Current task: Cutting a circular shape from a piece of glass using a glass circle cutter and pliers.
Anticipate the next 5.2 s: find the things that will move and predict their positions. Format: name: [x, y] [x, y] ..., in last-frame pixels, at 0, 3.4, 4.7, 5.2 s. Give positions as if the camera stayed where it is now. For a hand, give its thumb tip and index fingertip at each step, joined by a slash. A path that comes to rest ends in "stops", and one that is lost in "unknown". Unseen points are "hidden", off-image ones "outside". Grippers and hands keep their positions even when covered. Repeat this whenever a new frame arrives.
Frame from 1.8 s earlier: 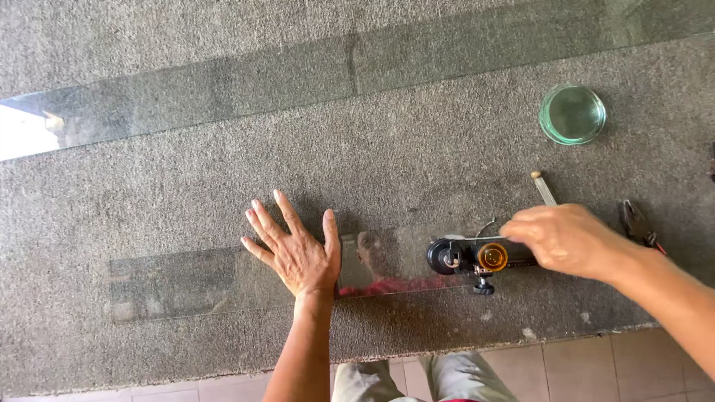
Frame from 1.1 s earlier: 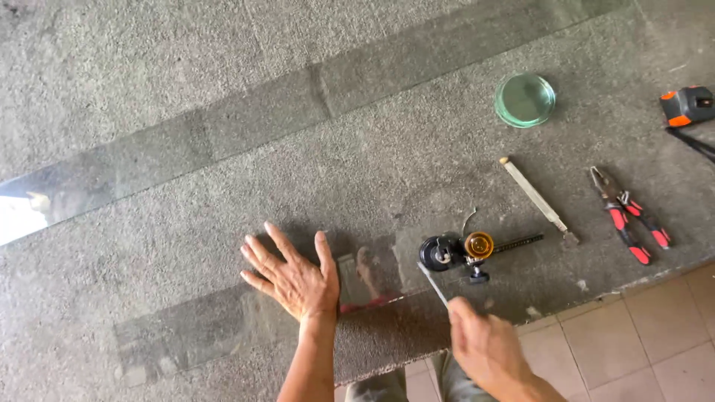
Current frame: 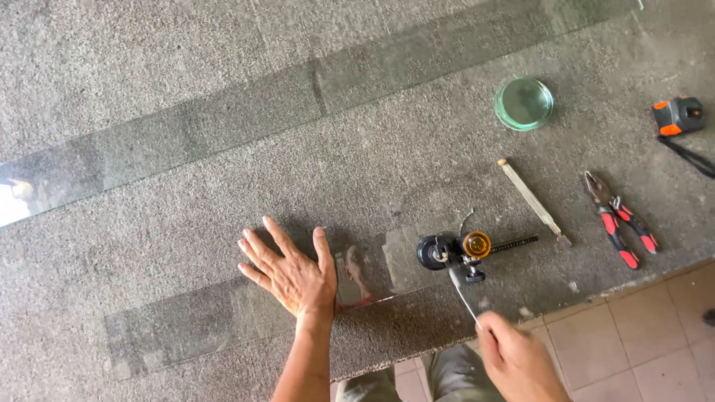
black and orange glass circle cutter: [461, 250] [464, 257] [489, 239] [475, 240]
small white brush: [464, 298] [577, 54] stops
left hand: [320, 230]/[262, 219] [353, 216]/[292, 199] [331, 228]/[267, 218] [355, 230]/[293, 208]
right hand: [484, 329]/[487, 329] [469, 285]/[473, 283] [508, 232]/[551, 194] [512, 249]/[561, 229]

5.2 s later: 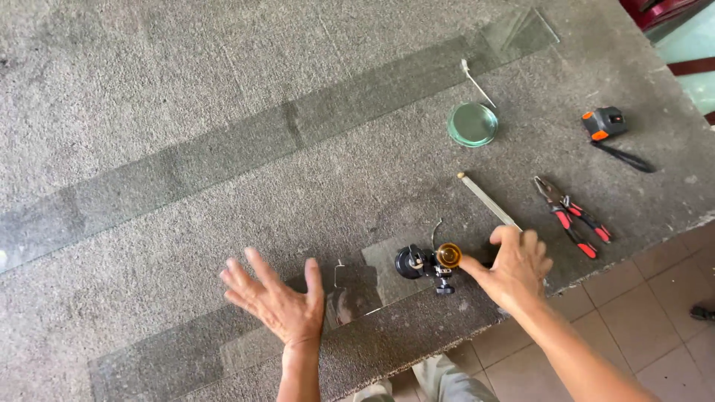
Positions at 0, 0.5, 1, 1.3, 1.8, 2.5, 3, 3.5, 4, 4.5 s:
black and orange glass circle cutter: [433, 262] [428, 278] [437, 276] [384, 230] [310, 200] [287, 204] stops
pen-style glass cutter: [489, 203] [489, 203] [489, 203] [520, 228] [478, 301] [516, 261] [494, 280] [484, 256] [472, 253] [460, 252]
left hand: [317, 265]/[255, 250] [433, 288]/[422, 259] [440, 297]/[421, 268] [396, 245]/[388, 235] [317, 200]/[284, 196] [296, 250]/[245, 231] [299, 247]/[254, 232] [302, 246]/[257, 230] [300, 248]/[254, 232] [299, 248]/[252, 235]
right hand: [463, 266]/[501, 244] [419, 283]/[425, 261] [508, 253]/[519, 240] [535, 250]/[550, 245] [501, 317]/[504, 312] [504, 285]/[507, 279] [471, 268]/[464, 265] [450, 246]/[449, 245] [440, 239]/[448, 243] [428, 232]/[441, 241]

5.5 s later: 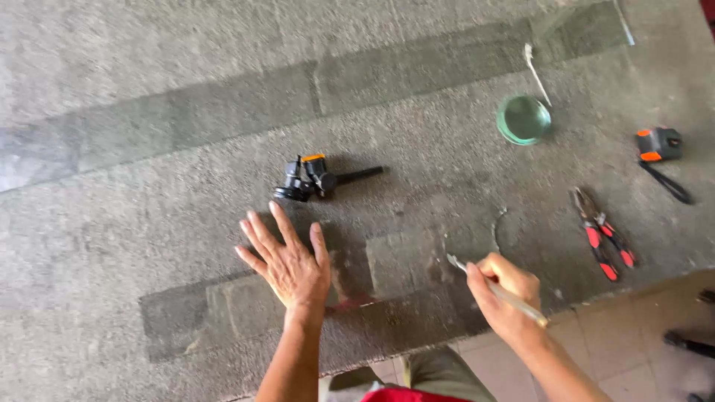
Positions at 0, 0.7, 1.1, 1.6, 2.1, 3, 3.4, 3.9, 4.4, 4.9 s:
pen-style glass cutter: [499, 291] [495, 300] [495, 322] [513, 266] [549, 268] [493, 291] [515, 326] [529, 224] [512, 214] [512, 214]
red and black pliers: [599, 230] [599, 230] [599, 230] [599, 230] [599, 230] [599, 230] [599, 230] [599, 230] [597, 263] outside
short glass strip: [326, 285] [326, 285] [326, 285] [326, 285] [350, 279] [376, 291] [335, 260] stops
round clear glass piece: hidden hidden hidden hidden hidden [520, 263] [530, 303] [496, 294] [500, 306] [534, 313]
left hand: [315, 226]/[270, 204] [313, 223]/[268, 201] [313, 226]/[267, 204] [387, 307]/[396, 305] [406, 275]/[419, 275] [412, 282]/[425, 284] [468, 297]/[475, 307] [479, 298]/[480, 299] [489, 307]/[484, 307] [524, 315]/[502, 277]
right hand: [467, 261]/[479, 273] [468, 272]/[481, 285] [475, 292]/[491, 305] [519, 276]/[508, 261] [560, 291]/[543, 281] [509, 294]/[519, 317] [528, 338]/[547, 351] [583, 253]/[601, 222] [621, 286]/[629, 282] outside

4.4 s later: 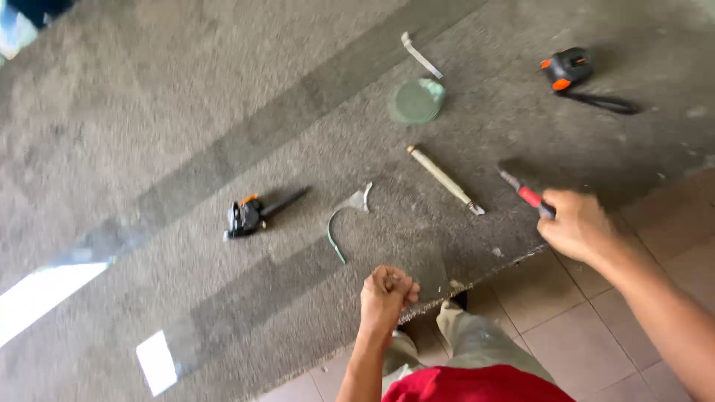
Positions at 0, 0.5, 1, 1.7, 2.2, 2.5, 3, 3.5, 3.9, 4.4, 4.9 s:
red and black pliers: [530, 197] [503, 351] [478, 343] [476, 351] [497, 350] [492, 342] [498, 338] [485, 357] [500, 345] [496, 330] [496, 332]
round clear glass piece: [420, 271] [457, 269] [452, 274] [450, 276] [458, 275] [457, 275] [460, 279] [456, 271] stops
left hand: [408, 276]/[405, 277] [445, 273]/[414, 246] [442, 277]/[410, 245] [439, 277]/[411, 250] [452, 271]/[446, 248] [451, 276]/[445, 234] [454, 278]/[438, 230] [455, 274]/[431, 246] [450, 269]/[454, 247] [454, 270]/[446, 219] [458, 270]/[446, 221]
right hand: [542, 215]/[551, 209] [514, 382]/[507, 375] [489, 370]/[487, 367] [482, 368]/[486, 370] [505, 379]/[498, 366] [506, 371]/[496, 355] [506, 355]/[513, 360] [496, 384]/[498, 382] [510, 371]/[504, 363] [508, 355]/[507, 353] [507, 347]/[504, 339]

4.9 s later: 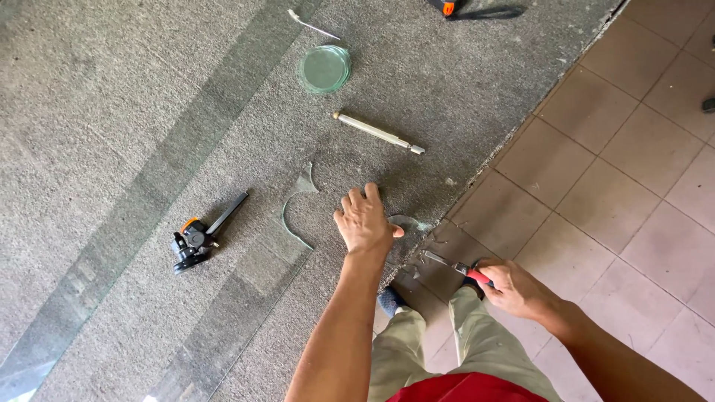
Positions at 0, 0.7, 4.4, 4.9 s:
red and black pliers: [467, 271] [523, 251] [451, 3] [451, 3]
round clear glass piece: [403, 237] [377, 247] hidden hidden
left hand: [403, 233]/[371, 191] [363, 240]/[360, 236] unknown
right hand: [480, 281]/[475, 275] [520, 263]/[519, 256] unknown

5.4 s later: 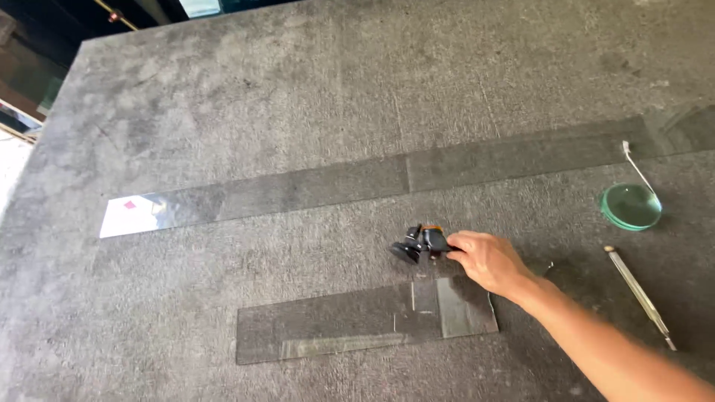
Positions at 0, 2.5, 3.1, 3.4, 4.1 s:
black and orange glass circle cutter: [425, 243] outside [479, 359] [474, 334] [471, 311]

